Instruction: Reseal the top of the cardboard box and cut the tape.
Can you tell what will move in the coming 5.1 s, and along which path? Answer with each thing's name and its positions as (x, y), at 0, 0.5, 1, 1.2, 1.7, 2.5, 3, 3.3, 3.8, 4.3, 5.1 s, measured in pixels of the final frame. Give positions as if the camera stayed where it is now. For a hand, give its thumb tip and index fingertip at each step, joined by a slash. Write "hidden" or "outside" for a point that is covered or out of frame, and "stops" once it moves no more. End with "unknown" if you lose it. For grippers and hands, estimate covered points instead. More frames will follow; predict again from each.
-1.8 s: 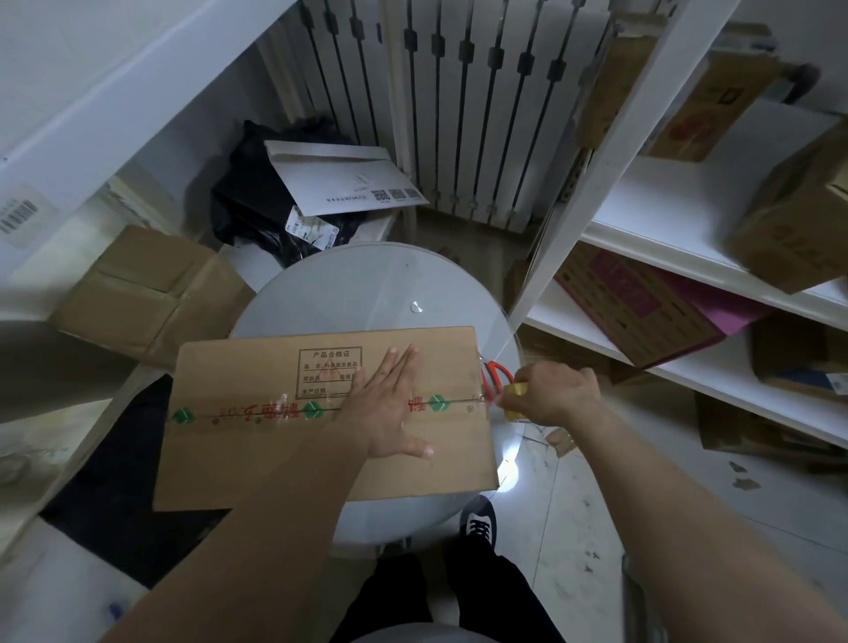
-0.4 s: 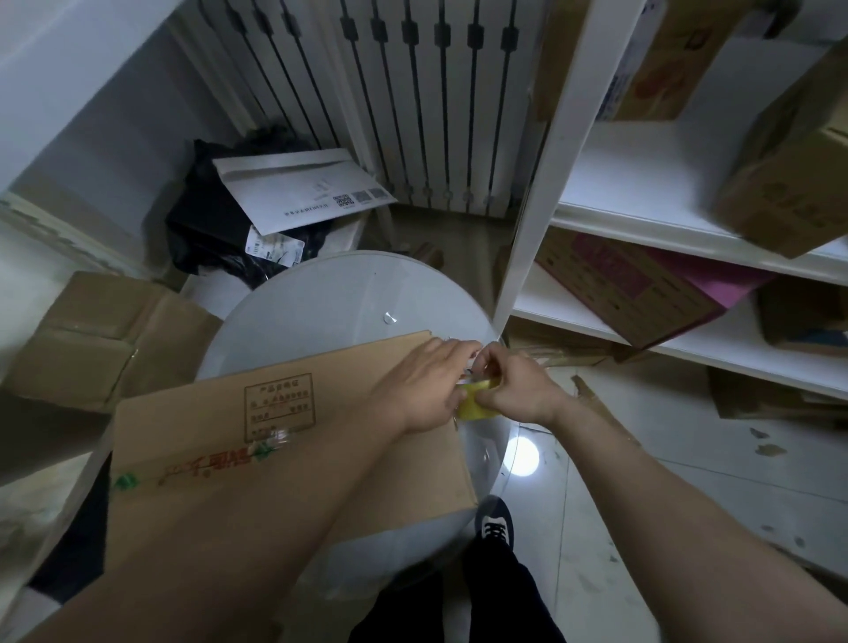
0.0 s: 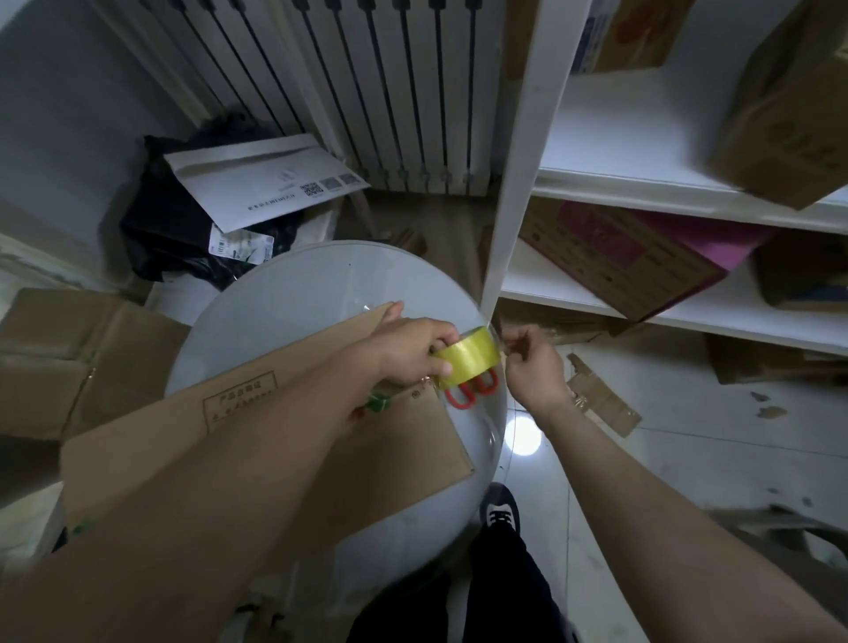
cardboard box with red and green print: (272, 444) (281, 436) (314, 481) (317, 499) (326, 486) (326, 486) (326, 486) (326, 486) (326, 486) (326, 486) (282, 531)
yellow tape roll: (468, 357) (459, 354) (461, 350) (458, 351) (460, 331) (464, 314) (466, 313) (467, 313) (446, 276) (412, 265) (321, 293)
red-handled scissors: (469, 386) (451, 391) (479, 417) (509, 431) (507, 432) (499, 375) (494, 367) (491, 372) (476, 372) (445, 366) (396, 380)
left hand: (452, 364)/(457, 354) (463, 336)/(451, 343) (458, 344)/(453, 346) (451, 340)/(448, 338) (446, 334)/(441, 332) (455, 320)/(449, 319) (466, 322)/(458, 317) (467, 319)/(461, 316) (437, 293)/(441, 290) (403, 283)/(406, 277) (324, 326)/(320, 319)
right hand: (516, 357)/(503, 339) (458, 377)/(475, 366) (473, 422)/(477, 433) (489, 431)/(499, 444) (490, 441)/(497, 443) (483, 385)/(490, 392) (478, 374)/(485, 384) (474, 379)/(487, 388) (464, 368)/(478, 383) (454, 378)/(466, 376) (419, 384)/(419, 390)

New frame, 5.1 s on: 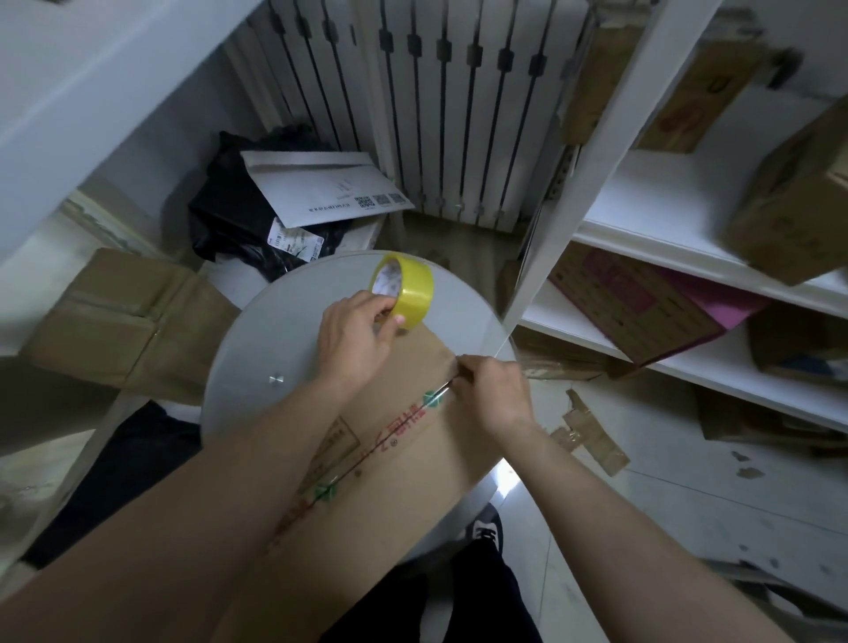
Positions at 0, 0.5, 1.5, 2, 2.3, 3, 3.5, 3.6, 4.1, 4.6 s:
cardboard box with red and green print: (344, 480) (325, 486) (335, 477) (318, 495) (299, 462) (285, 420) (297, 415) (297, 417) (286, 429) (286, 429)
yellow tape roll: (403, 290) (396, 304) (457, 335) (451, 334) (451, 334) (451, 334) (463, 325) (465, 320) (422, 285) (385, 288)
left hand: (397, 319)/(393, 312) (385, 333)/(386, 326) (400, 359)/(385, 321) (372, 371)/(339, 331) (317, 382)/(273, 346) (364, 372)/(345, 324) (383, 321)/(374, 290) (386, 326)/(379, 297) (429, 328)/(403, 223) (397, 333)/(376, 217)
right hand: (464, 380)/(463, 385) (438, 321)/(439, 351) (464, 363)/(450, 352) (406, 384)/(442, 385) (421, 371)/(444, 383) (469, 329)/(457, 346) (463, 356)/(454, 351) (470, 350)/(459, 342) (443, 327)/(432, 328) (404, 333)/(390, 337)

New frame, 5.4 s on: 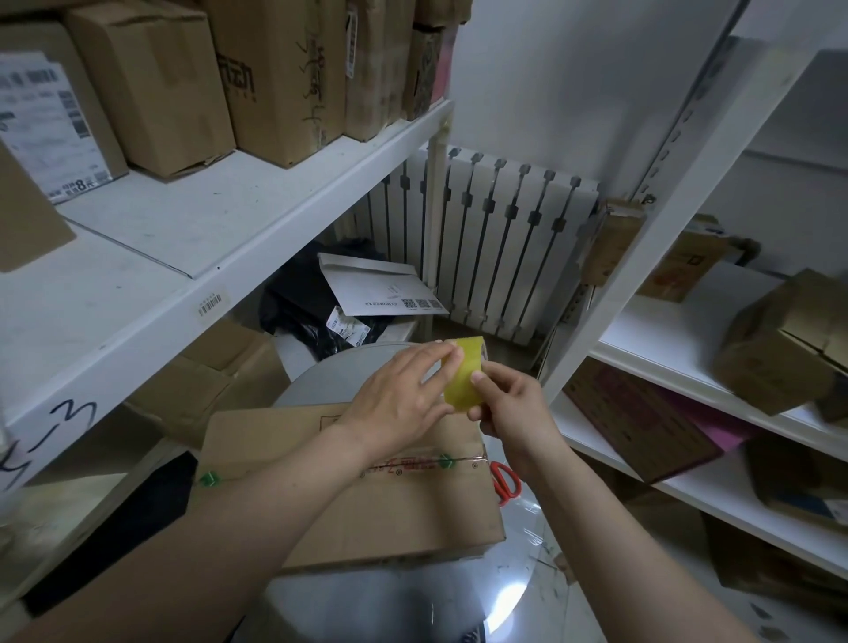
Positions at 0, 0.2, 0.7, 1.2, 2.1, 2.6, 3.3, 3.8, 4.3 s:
yellow tape roll: (462, 373) (469, 371) (466, 374) (447, 367) (442, 380) (440, 387) (452, 372) (444, 368) (440, 374)
left hand: (447, 408)/(453, 353) (446, 389)/(459, 358) (451, 399)/(464, 334) (452, 339)/(456, 324) (444, 352)/(443, 337) (443, 359)/(448, 339) (469, 351)/(440, 312) (451, 374)/(444, 321) (445, 371)/(444, 328)
right hand: (474, 373)/(456, 369) (476, 369)/(458, 364) (478, 367)/(459, 363) (463, 372)/(443, 361) (446, 383)/(433, 383) (455, 367)/(434, 377) (472, 342)/(451, 362) (457, 364)/(443, 363) (448, 378)/(432, 369)

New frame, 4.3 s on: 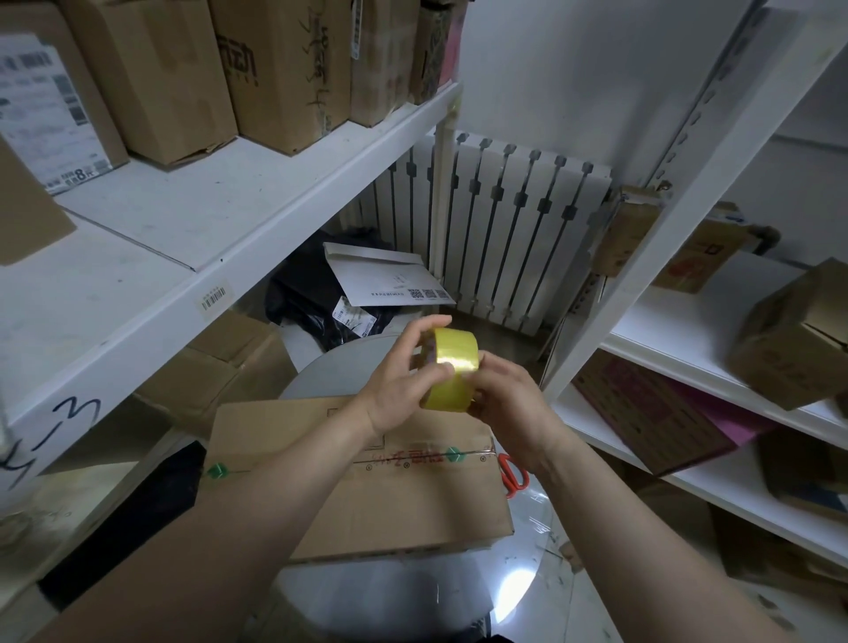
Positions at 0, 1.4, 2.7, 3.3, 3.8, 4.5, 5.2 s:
yellow tape roll: (449, 369) (454, 373) (466, 381) (472, 391) (468, 382) (472, 383) (480, 376)
left hand: (455, 366)/(454, 321) (462, 416)/(453, 330) (468, 421)/(459, 335) (469, 355)/(474, 336) (436, 357)/(448, 343) (462, 361)/(460, 346) (468, 365)/(470, 338)
right hand: (458, 373)/(441, 363) (449, 402)/(445, 384) (464, 407)/(452, 376) (501, 343)/(489, 367) (491, 352)/(490, 367) (500, 333)/(484, 357) (504, 335)/(495, 373)

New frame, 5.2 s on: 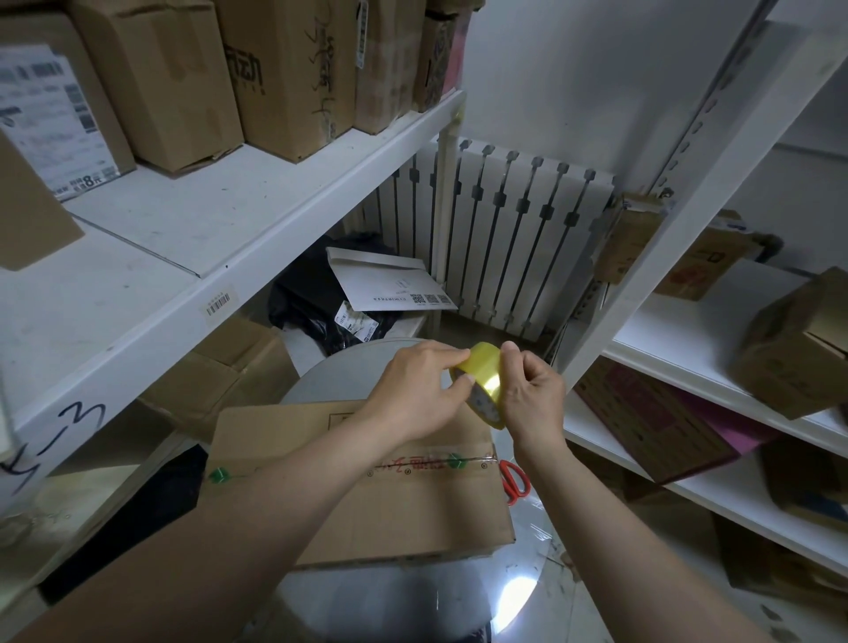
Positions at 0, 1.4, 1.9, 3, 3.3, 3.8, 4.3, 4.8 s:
yellow tape roll: (482, 383) (473, 402) (468, 412) (440, 438) (435, 443) (432, 438) (441, 439) (459, 443)
left hand: (470, 372)/(472, 345) (472, 410)/(479, 401) (465, 423)/(472, 410) (429, 459)/(446, 434) (429, 462)/(445, 439) (418, 466)/(446, 433) (444, 471)/(470, 418) (450, 467)/(458, 441)
right hand: (506, 342)/(497, 380) (475, 342)/(484, 378) (466, 353)/(484, 386) (430, 379)/(459, 410) (431, 381)/(457, 416) (423, 378)/(447, 410) (429, 376)/(456, 408) (449, 374)/(478, 412)

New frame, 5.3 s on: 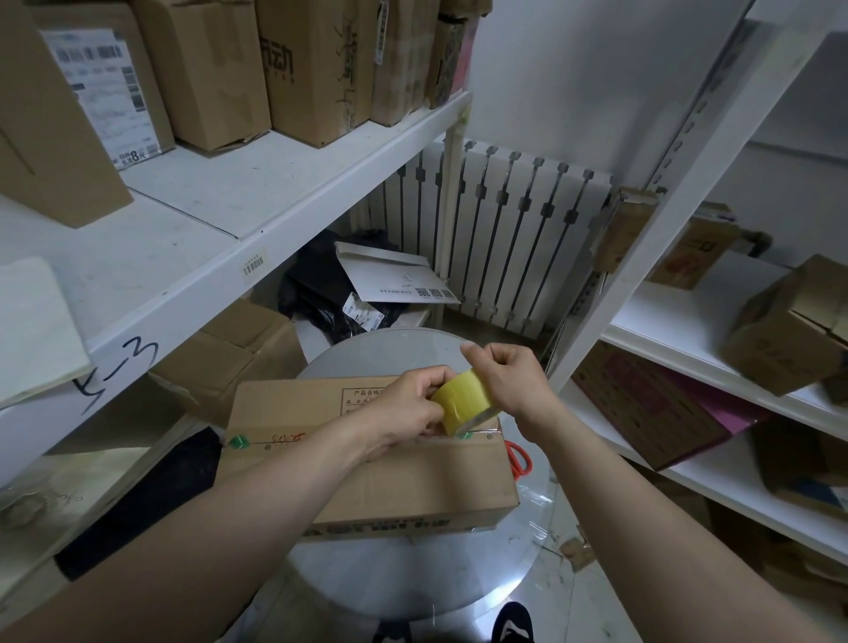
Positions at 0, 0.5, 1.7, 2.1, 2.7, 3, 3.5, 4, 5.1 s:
yellow tape roll: (465, 402) (479, 391) (499, 423) (502, 430) (507, 453) (557, 570) (547, 456) (548, 475) (512, 375)
left hand: (435, 421)/(466, 400) (462, 388)/(462, 393) (458, 384)/(477, 382) (490, 385)/(492, 391) (483, 386)/(484, 379) (450, 327)/(453, 331) (493, 356)/(495, 355) (513, 369)/(514, 363) (520, 376)/(507, 333)
right hand: (462, 340)/(484, 375) (505, 336)/(503, 376) (512, 374)/(502, 417) (516, 425)/(509, 415) (514, 456)/(516, 471) (541, 533)/(551, 558) (552, 418)/(549, 432) (535, 424)/(522, 383) (516, 382)/(516, 360)

